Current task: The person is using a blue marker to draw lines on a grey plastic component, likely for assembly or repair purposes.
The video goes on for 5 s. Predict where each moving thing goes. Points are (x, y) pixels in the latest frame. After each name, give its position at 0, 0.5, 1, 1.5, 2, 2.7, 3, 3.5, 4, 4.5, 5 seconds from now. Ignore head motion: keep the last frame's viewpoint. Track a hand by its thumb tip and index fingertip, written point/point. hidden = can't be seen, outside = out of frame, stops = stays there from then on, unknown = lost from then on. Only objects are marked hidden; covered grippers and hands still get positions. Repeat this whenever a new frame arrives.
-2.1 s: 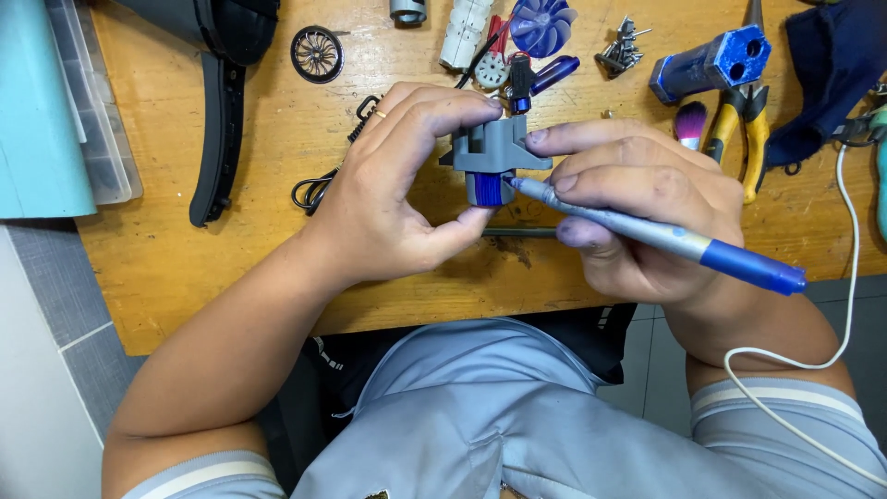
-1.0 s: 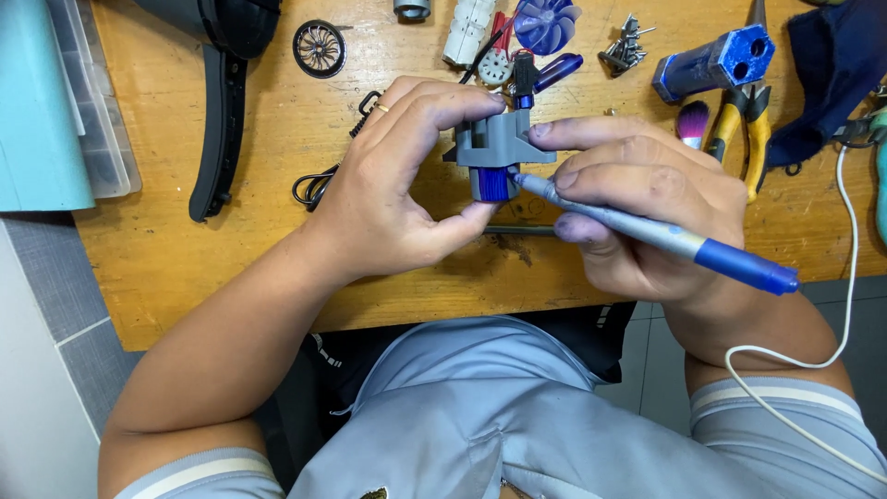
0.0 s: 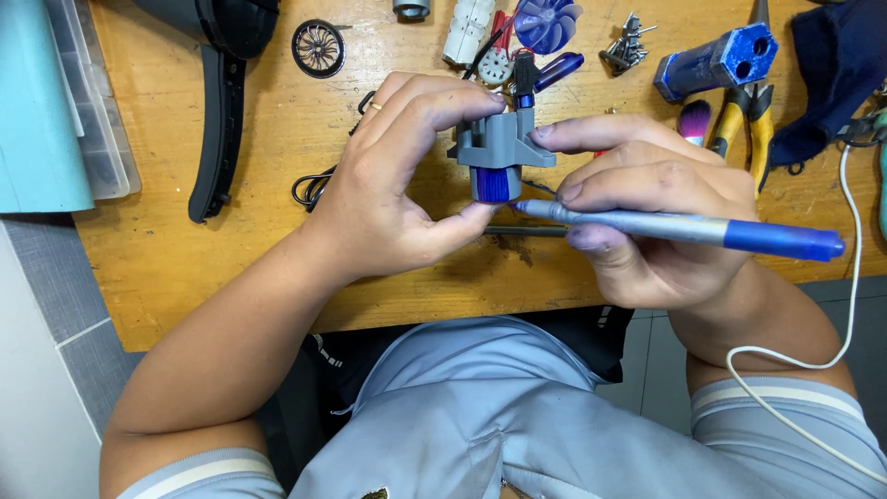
blue and silver marker: (676, 229) (657, 238) (674, 232) (653, 241) (663, 238) (686, 228) (661, 237) (685, 227) (682, 234) (661, 241) (670, 237)
right hand: (585, 231)/(574, 201) (572, 225)/(566, 188) (580, 234)/(570, 202) (567, 227)/(566, 190) (575, 231)/(566, 196) (595, 228)/(579, 191) (576, 230)/(572, 185) (591, 231)/(579, 192) (590, 232)/(578, 193) (573, 230)/(565, 198) (580, 232)/(571, 194)

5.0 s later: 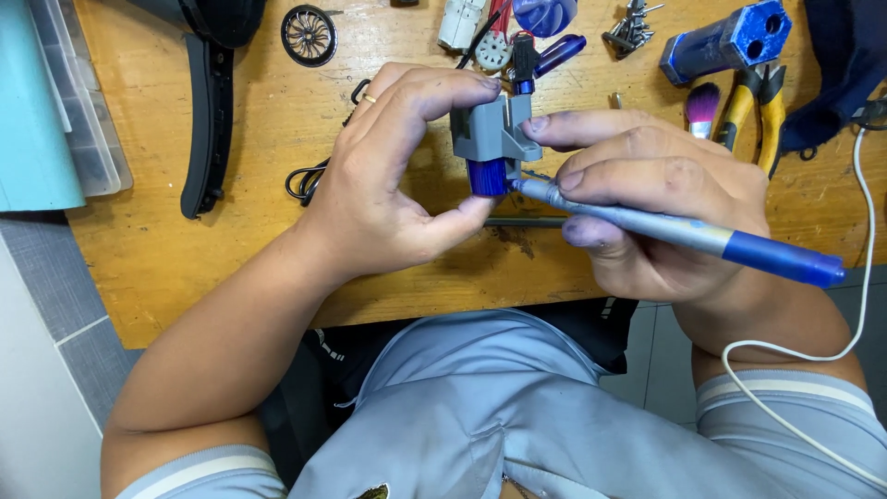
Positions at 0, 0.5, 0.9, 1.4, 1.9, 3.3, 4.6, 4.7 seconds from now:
blue and silver marker: (675, 230) (685, 230) (655, 244) (673, 232) (675, 214) (673, 227) (692, 217) (689, 216)

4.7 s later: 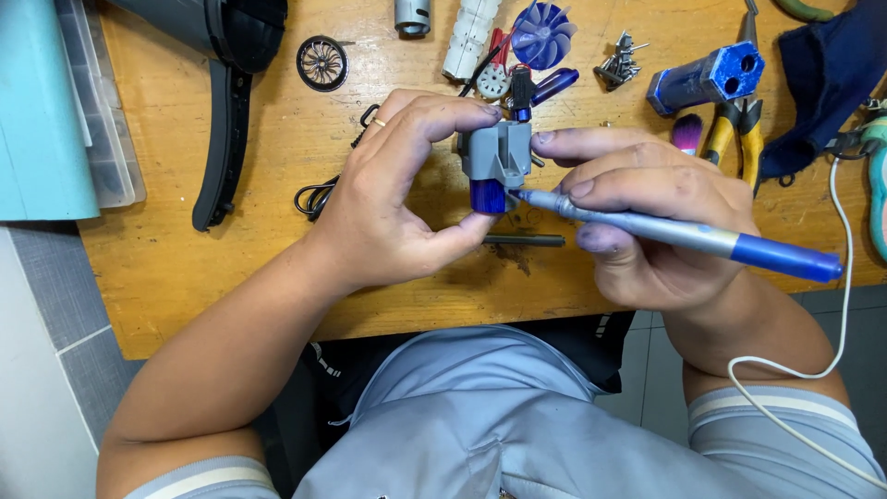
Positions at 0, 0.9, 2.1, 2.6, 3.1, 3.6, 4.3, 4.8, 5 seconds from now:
blue and silver marker: (675, 231) (667, 237) (678, 231) (655, 249) (673, 237) (654, 250) (655, 247) (668, 240) (657, 246)
right hand: (589, 233)/(580, 196) (584, 233)/(574, 190) (591, 239)/(579, 201) (569, 249)/(561, 211) (592, 235)/(579, 197) (569, 242)/(562, 205) (573, 242)/(563, 202) (586, 240)/(573, 202) (575, 240)/(567, 198)

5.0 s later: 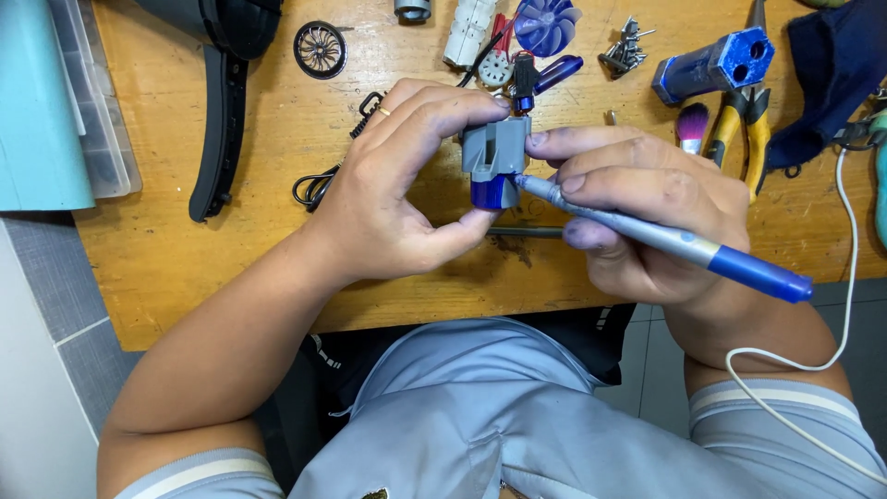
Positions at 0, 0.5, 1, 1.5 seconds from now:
right hand: (578, 231)/(571, 188) (593, 232)/(577, 194) (571, 239)/(559, 205) (588, 230)/(580, 190)

